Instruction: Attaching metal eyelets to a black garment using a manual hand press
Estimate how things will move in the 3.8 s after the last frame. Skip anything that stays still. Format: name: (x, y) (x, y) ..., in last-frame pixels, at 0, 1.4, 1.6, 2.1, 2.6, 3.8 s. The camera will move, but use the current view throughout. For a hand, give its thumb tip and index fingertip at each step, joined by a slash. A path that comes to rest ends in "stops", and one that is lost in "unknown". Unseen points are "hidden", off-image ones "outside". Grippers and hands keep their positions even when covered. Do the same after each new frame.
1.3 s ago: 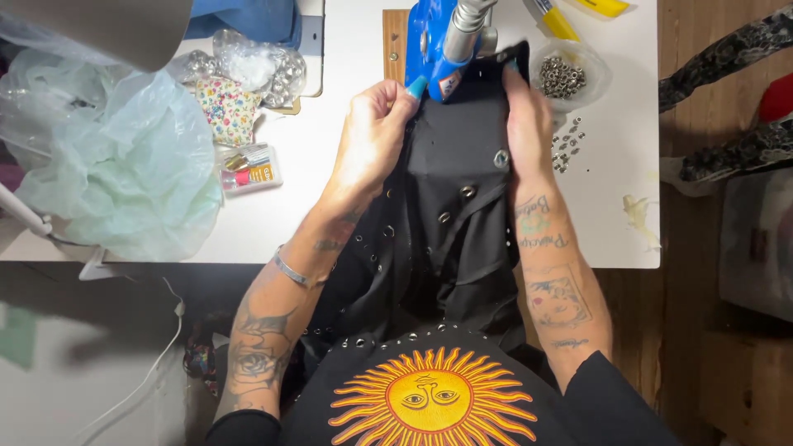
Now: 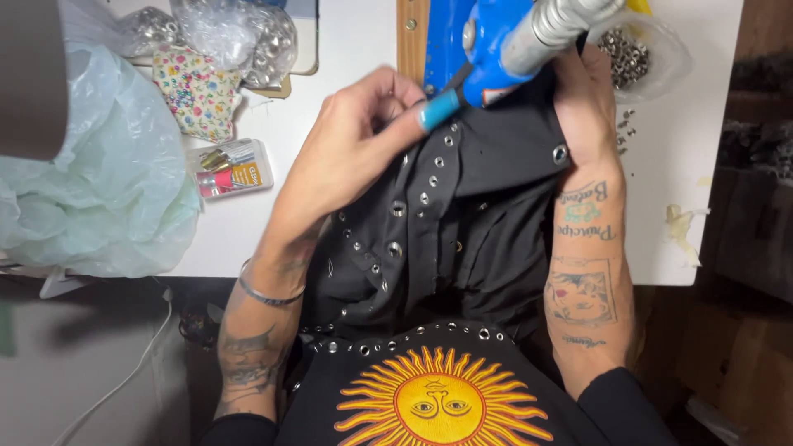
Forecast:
black garment with eyelets: (440, 204) (446, 205) (444, 203) (441, 198) (441, 200) (450, 231)
left hand: (440, 113)/(421, 124) (440, 135)/(437, 120) (441, 134)/(442, 114) (429, 126)/(433, 101) (439, 127)/(443, 104) (440, 126)/(432, 112)
right hand: (550, 26)/(526, 62) (533, 38)/(523, 38) (539, 47)/(531, 50) (522, 34)/(517, 36) (531, 43)/(527, 47) (567, 62)/(614, 33)

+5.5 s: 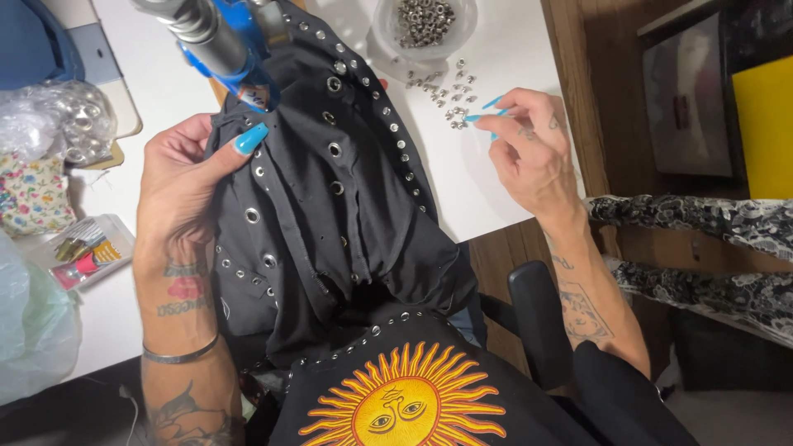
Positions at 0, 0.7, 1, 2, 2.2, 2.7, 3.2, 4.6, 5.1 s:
black garment with eyelets: (328, 201) (329, 204) (330, 206) (332, 207) (332, 204) (333, 206) (336, 208) (299, 255) (299, 253)
small metal eyelet washer: (455, 125) (455, 125) (455, 125) (462, 152) (471, 163) hidden hidden hidden hidden
left hand: (256, 137)/(247, 128) (258, 137)/(246, 131) (259, 140)/(247, 131) (260, 141)/(250, 130) (261, 139)/(249, 128) (262, 138)/(252, 127) (264, 139)/(254, 127) (245, 164)/(247, 147) (242, 164)/(246, 146)
right hand: (510, 130)/(478, 125) (502, 143)/(480, 135) (509, 143)/(476, 138) (497, 165)/(475, 161) (509, 160)/(480, 155) (486, 216)/(484, 175) (499, 225)/(497, 211) (264, 129)/(267, 130) (272, 129)/(267, 111)

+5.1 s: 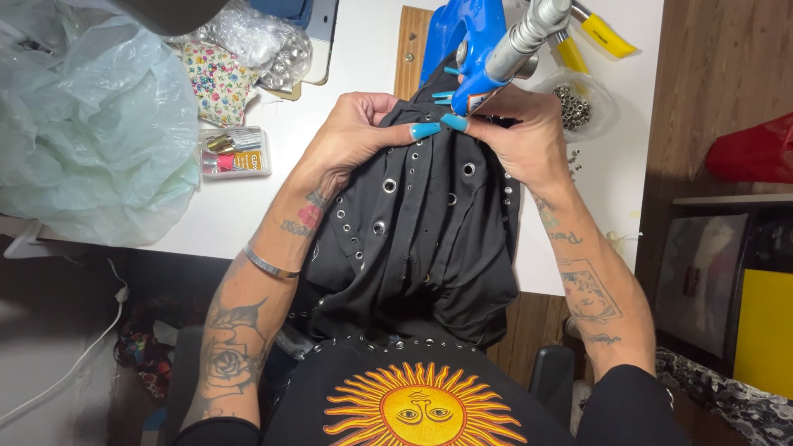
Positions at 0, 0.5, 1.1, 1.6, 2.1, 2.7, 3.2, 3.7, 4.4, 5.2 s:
black garment with eyelets: (418, 221) (418, 219) (414, 221) (414, 220) (413, 221) (413, 220) (414, 217) (407, 215) (416, 221) (445, 218)
right hand: (452, 118)/(460, 103) (451, 116)/(455, 96) (447, 120)/(451, 100) (446, 119)/(453, 109) (447, 121)/(455, 111) outside unknown

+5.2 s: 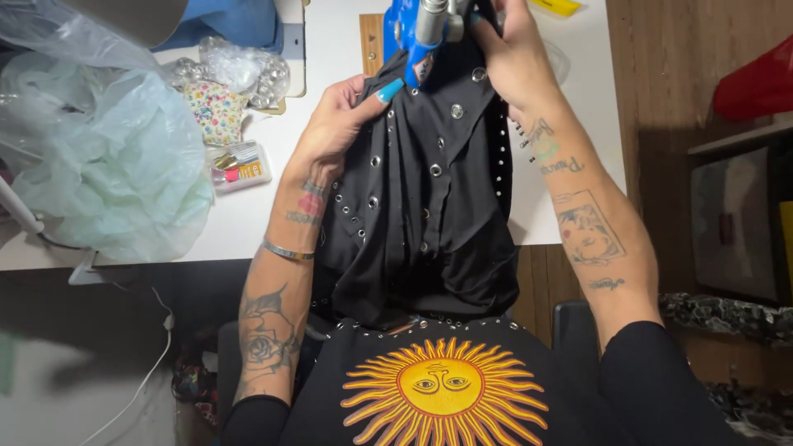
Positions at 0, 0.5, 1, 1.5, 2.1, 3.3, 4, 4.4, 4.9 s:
black garment with eyelets: (421, 186) (428, 242) (426, 236) (415, 231) (411, 229) (428, 213) (422, 198) (419, 198) (428, 180)
left hand: (391, 98)/(391, 96) (387, 198)/(378, 198) (389, 208)/(381, 206) (386, 204)/(380, 203) (383, 202)/(385, 203) (406, 125)/(402, 133) (391, 77)/(380, 94) (392, 79)/(381, 96) (397, 77)/(392, 87)
right hand: (472, 26)/outside (433, 182)/(432, 183) (537, 169)/(574, 170) (513, 139)/(521, 145) (415, 94)/(422, 93) (458, 84)/(462, 95) (442, 46)/(452, 30) (444, 57)/(452, 43) (560, 56)/(570, 36)

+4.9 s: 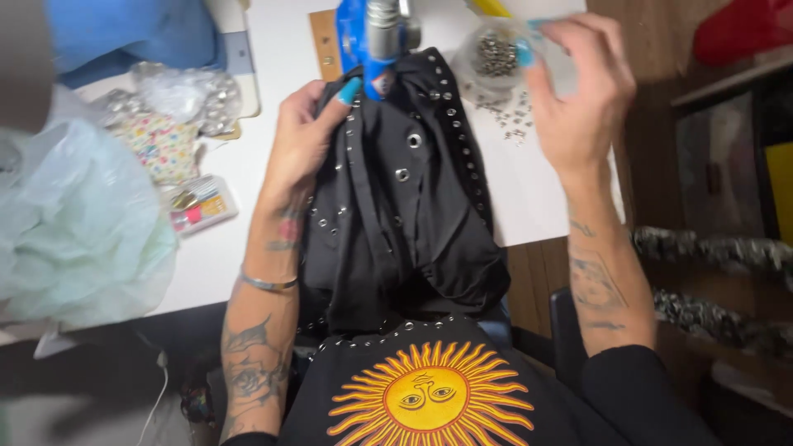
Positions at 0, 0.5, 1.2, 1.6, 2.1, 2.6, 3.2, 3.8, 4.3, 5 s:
black garment with eyelets: (403, 198) (408, 193) (409, 192) (413, 192) (406, 195) (386, 218) (377, 218) stops
small metal eyelet washer: hidden (523, 138) (523, 138) (539, 214) hidden hidden hidden hidden hidden hidden
left hand: (352, 91)/(349, 100) (358, 88)/(349, 100) (358, 87)/(348, 99) (364, 85)/(352, 101) (360, 85)/(353, 97) (346, 93)/(350, 100) (339, 99)/(332, 117) (341, 97)/(343, 109) stops
right hand: (531, 51)/(539, 29) (552, 162)/(541, 148) (557, 212)/(560, 191) (537, 237)/(543, 210) (536, 233)/(533, 233) (403, 105)/(400, 101) (371, 106)/(369, 98) (365, 109)/(363, 93) stops

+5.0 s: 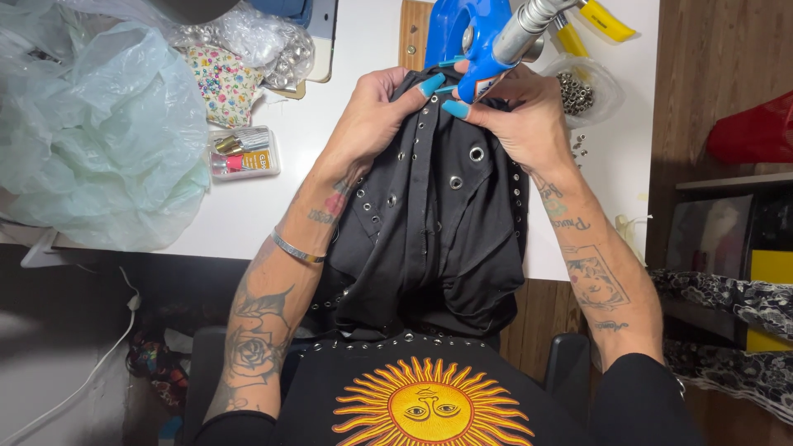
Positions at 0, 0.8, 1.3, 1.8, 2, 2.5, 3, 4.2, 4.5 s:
black garment with eyelets: (431, 214) (430, 216) (427, 212) (435, 208) (439, 204) (442, 210) (441, 213) (466, 223) (474, 259)
metal lever handle of the hand press: hidden hidden hidden hidden (647, 58) (621, 130) outside hidden hidden
left hand: (433, 86)/(429, 99) (430, 87)/(425, 100) (430, 86)/(426, 101) (438, 87)/(430, 99) (435, 85)/(429, 99) (434, 88)/(429, 99) (437, 86)/(427, 98) (441, 143)/(449, 117) (452, 205)/(457, 204)

